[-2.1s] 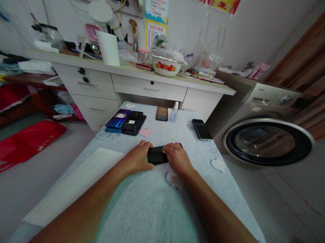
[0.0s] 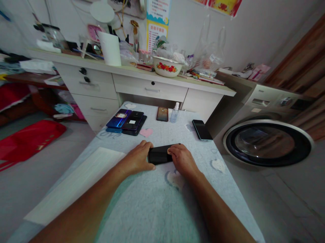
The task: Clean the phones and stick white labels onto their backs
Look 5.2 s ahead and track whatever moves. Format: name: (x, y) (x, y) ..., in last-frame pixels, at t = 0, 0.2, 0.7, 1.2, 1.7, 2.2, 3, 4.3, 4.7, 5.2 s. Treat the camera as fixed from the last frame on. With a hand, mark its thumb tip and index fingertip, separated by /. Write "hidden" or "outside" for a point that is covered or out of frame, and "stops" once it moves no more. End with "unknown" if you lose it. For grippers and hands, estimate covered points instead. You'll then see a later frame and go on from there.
small beige wiping cloth: (169, 151) (174, 149) (178, 148) (169, 153) (171, 151) (182, 148) (167, 156) (183, 152) (176, 155) (167, 159)
right hand: (172, 153)/(167, 154) (177, 150)/(172, 151) (181, 149)/(177, 150) (172, 154)/(167, 155) (175, 152)/(170, 153) (184, 148)/(180, 150) (171, 157)/(166, 158) (185, 151)/(182, 153) (178, 154)/(175, 155) (171, 159)/(166, 161)

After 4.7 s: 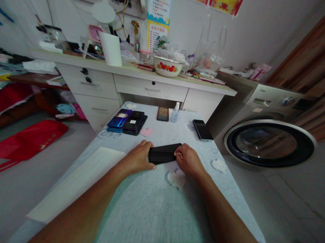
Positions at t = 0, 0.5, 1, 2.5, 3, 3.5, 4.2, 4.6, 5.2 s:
small beige wiping cloth: (176, 155) (168, 159) (181, 154) (171, 163) (181, 159) (187, 157) (172, 159) (181, 153) (167, 159)
right hand: (179, 154)/(175, 155) (172, 159)/(167, 160) (184, 153)/(181, 155) (174, 164)/(170, 165) (186, 159)/(182, 162) (191, 156)/(187, 158) (176, 160)/(172, 161) (183, 152)/(181, 154) (170, 160)/(165, 161)

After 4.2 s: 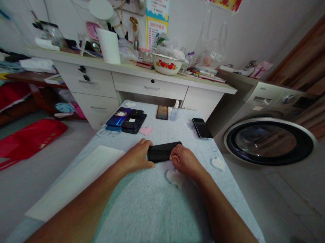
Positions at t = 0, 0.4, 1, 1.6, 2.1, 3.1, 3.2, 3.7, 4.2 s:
small beige wiping cloth: (172, 157) (180, 151) (166, 158) (165, 156) (174, 150) (160, 149) (161, 149) (161, 150) (158, 157)
right hand: (175, 158)/(171, 159) (183, 151)/(180, 152) (169, 159)/(164, 160) (169, 156)/(164, 157) (177, 149)/(174, 151) (163, 149)/(160, 151) (162, 148)/(159, 150) (164, 150)/(159, 152) (162, 158)/(158, 159)

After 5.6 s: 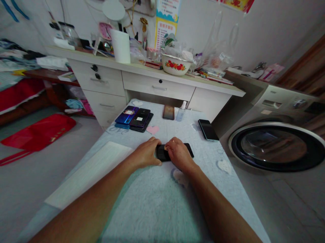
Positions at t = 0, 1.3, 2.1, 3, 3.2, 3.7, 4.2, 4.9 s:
small beige wiping cloth: (166, 148) (164, 147) (162, 152) (167, 145) (172, 145) (163, 150) (162, 158) (171, 149)
left hand: (160, 163)/(162, 149) (164, 163)/(164, 139) (163, 163)/(163, 136) (163, 162)/(161, 133) (162, 162)/(161, 133) stops
right hand: (169, 148)/(165, 149) (167, 145)/(163, 147) (165, 152)/(161, 155) (170, 144)/(166, 146) (173, 144)/(171, 146) (166, 149)/(161, 151) (165, 157)/(161, 162) (174, 149)/(170, 151)

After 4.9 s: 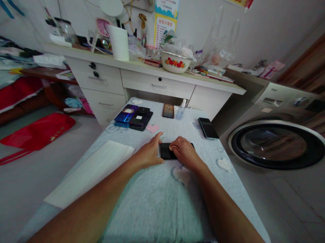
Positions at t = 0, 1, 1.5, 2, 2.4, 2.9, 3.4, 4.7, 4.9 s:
small beige wiping cloth: (171, 147) (166, 156) (178, 154) (167, 156) (179, 148) (190, 145) hidden hidden hidden
left hand: (163, 161)/(163, 133) (164, 161)/(164, 134) (163, 161)/(164, 135) (164, 160)/(165, 137) (163, 160)/(166, 139) (163, 160)/(167, 141) (165, 161)/(167, 142) (161, 150)/(167, 130) (161, 149)/(165, 129)
right hand: (174, 147)/(170, 149) (169, 157)/(164, 161) (182, 154)/(178, 155) (169, 157)/(165, 157) (181, 148)/(177, 149) (192, 145)/(189, 146) (199, 144)/(196, 146) (195, 144)/(191, 146) (194, 147)/(190, 148)

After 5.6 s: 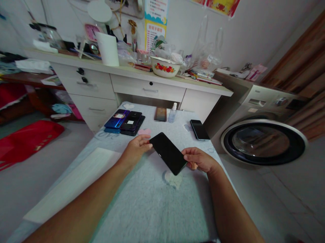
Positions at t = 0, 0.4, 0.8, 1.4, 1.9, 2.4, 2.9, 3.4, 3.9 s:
black smartphone: (168, 153) (169, 148) (200, 159) (211, 159) (210, 159) (210, 157) (216, 147) (202, 130) (200, 127)
left hand: (153, 145)/(151, 138) (155, 145)/(155, 142) (163, 160)/(164, 154) (165, 160)/(165, 158) (164, 162)/(166, 158) stops
right hand: (185, 158)/(183, 158) (184, 154)/(183, 155) (215, 171)/(212, 170) (224, 169)/(221, 174) (223, 168)/(223, 171) (209, 167)/(217, 162) (215, 157)/(224, 150) (200, 136)/(210, 132) (197, 133)/(208, 131)

